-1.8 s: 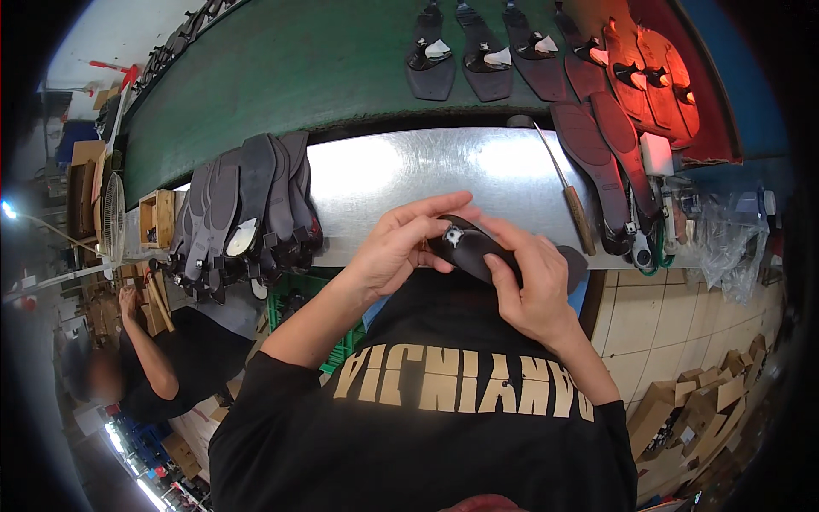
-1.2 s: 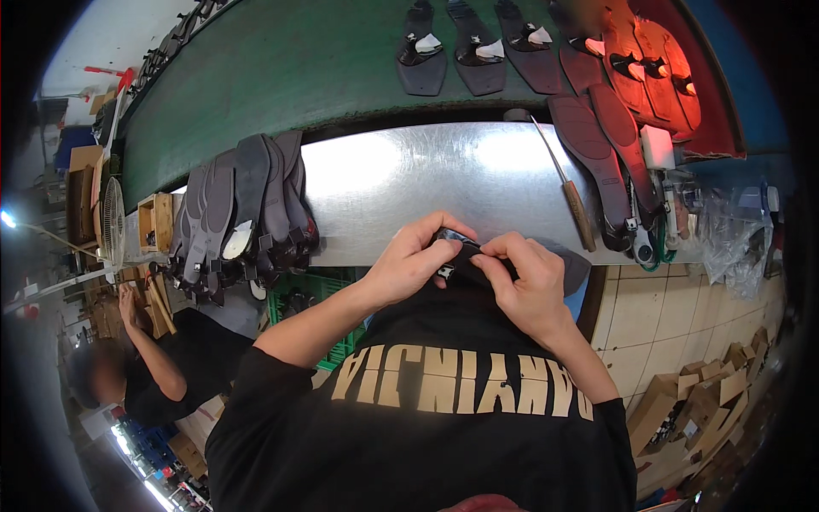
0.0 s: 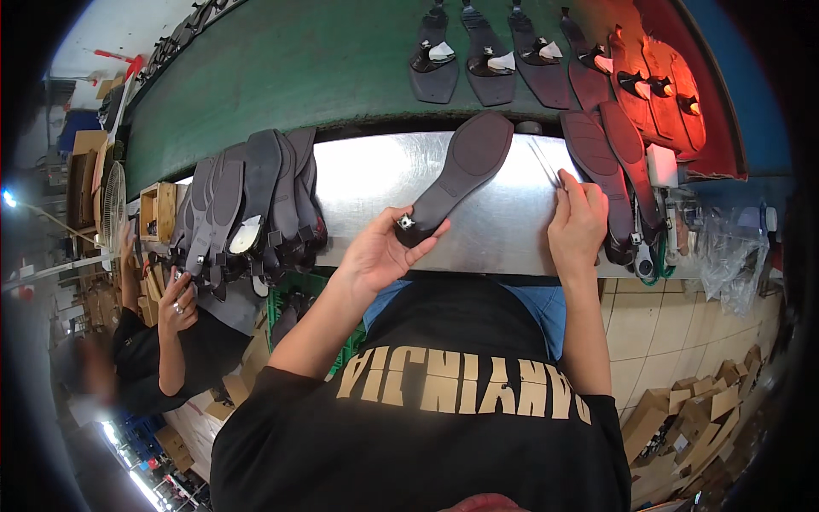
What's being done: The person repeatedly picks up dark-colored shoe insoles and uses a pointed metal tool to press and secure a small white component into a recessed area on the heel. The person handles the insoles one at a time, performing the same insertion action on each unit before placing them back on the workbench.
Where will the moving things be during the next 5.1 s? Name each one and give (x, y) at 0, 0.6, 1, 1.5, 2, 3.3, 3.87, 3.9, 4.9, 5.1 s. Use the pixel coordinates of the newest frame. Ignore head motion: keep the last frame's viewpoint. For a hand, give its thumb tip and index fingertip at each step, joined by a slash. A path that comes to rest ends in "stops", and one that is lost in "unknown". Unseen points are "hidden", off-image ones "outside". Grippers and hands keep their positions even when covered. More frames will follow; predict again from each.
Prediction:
dark shoe sole with heel: (458, 177) (489, 181) (507, 180) (503, 178) (508, 187) (529, 196) (428, 152) (431, 152) (640, 143) (642, 175)
metal awl with wooden handle: (558, 184) (505, 228) (518, 217) (479, 256) (505, 247) (462, 281) (479, 249) (480, 250) hidden hidden
left hand: (406, 206)/(424, 204) (437, 206)/(445, 211) (451, 205)/(465, 209) (453, 197)/(465, 204) (450, 191)/(461, 205) (385, 164)/(442, 207) (391, 163)/(460, 194) (391, 164)/(460, 198) (443, 84)/(441, 67) (400, 58)/(379, 44)
right hand: (563, 194)/(568, 175) (480, 231)/(479, 233) (488, 224)/(488, 230) (483, 258)/(484, 216) (499, 254)/(490, 223) (477, 285)/(474, 276) (482, 258)/(483, 258) (480, 260)/(481, 260) (642, 224)/(655, 206) (677, 237)/(690, 207)

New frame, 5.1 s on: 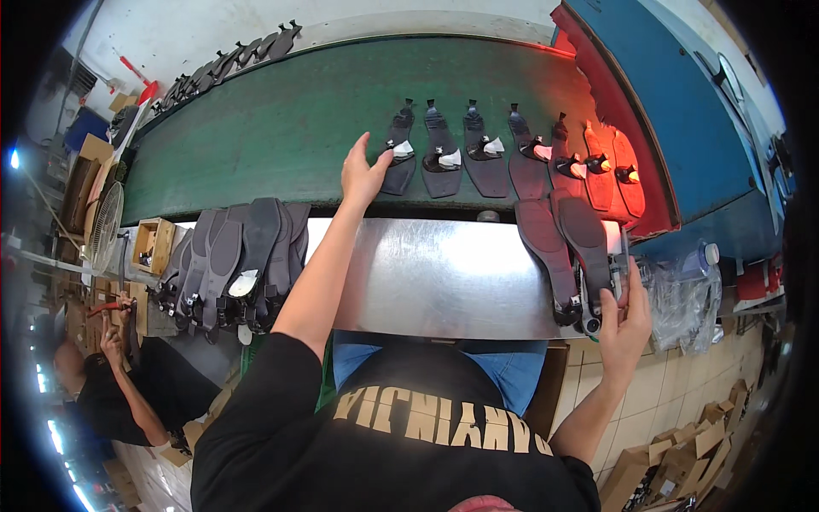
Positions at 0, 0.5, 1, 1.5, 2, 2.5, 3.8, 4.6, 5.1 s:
dark shoe sole with heel: (398, 152) (401, 152) (488, 294) (469, 304) (463, 308) (465, 310) (474, 320) stops
metal awl with wooden handle: hidden (505, 255) (509, 264) (512, 274) stops
left hand: (390, 152)/(374, 137) (400, 160)/(390, 147) (445, 271)/(451, 251) (427, 293)/(435, 270) (427, 303)/(435, 274) (428, 308)/(438, 280) (429, 312)/(452, 287) (434, 321)/(458, 296) (432, 302)/(451, 278)
right hand: (615, 292)/(625, 265) (508, 266)/(510, 251) (532, 277)/(521, 247) (468, 332)/(489, 297) (467, 335)/(475, 301) (469, 334)/(473, 302) (469, 333)/(469, 317) (456, 350)/(462, 334) (457, 350)/(466, 336)

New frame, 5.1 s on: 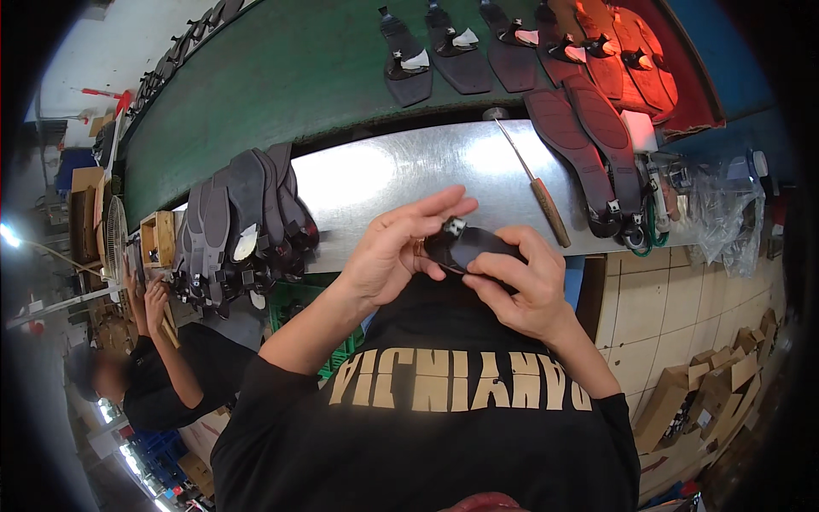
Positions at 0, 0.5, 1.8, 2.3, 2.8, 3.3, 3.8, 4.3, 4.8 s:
dark shoe sole with heel: (479, 251) (474, 260) (493, 158) (510, 183) (505, 199) (422, 131) (442, 112) (496, 119) (636, 87)
metal awl with wooden handle: (532, 179) (532, 179) (465, 242) (478, 241) (480, 244) (476, 237) (439, 285) (488, 223) hidden
left hand: (435, 226)/(456, 192) (453, 248)/(471, 240) (433, 180)/(450, 187) (409, 170)/(441, 193) (356, 175)/(433, 203) (394, 157)/(424, 194) (393, 158)/(433, 170) (438, 169)/(475, 171) (389, 71)/(379, 61)
right hand: (476, 280)/(482, 263) (482, 262)/(489, 245) (474, 246)/(471, 200) (479, 248)/(472, 210) (481, 249)/(472, 238) (479, 249)/(477, 244) (458, 278)/(461, 271) (461, 232)/(461, 204) (641, 197)/(635, 181)

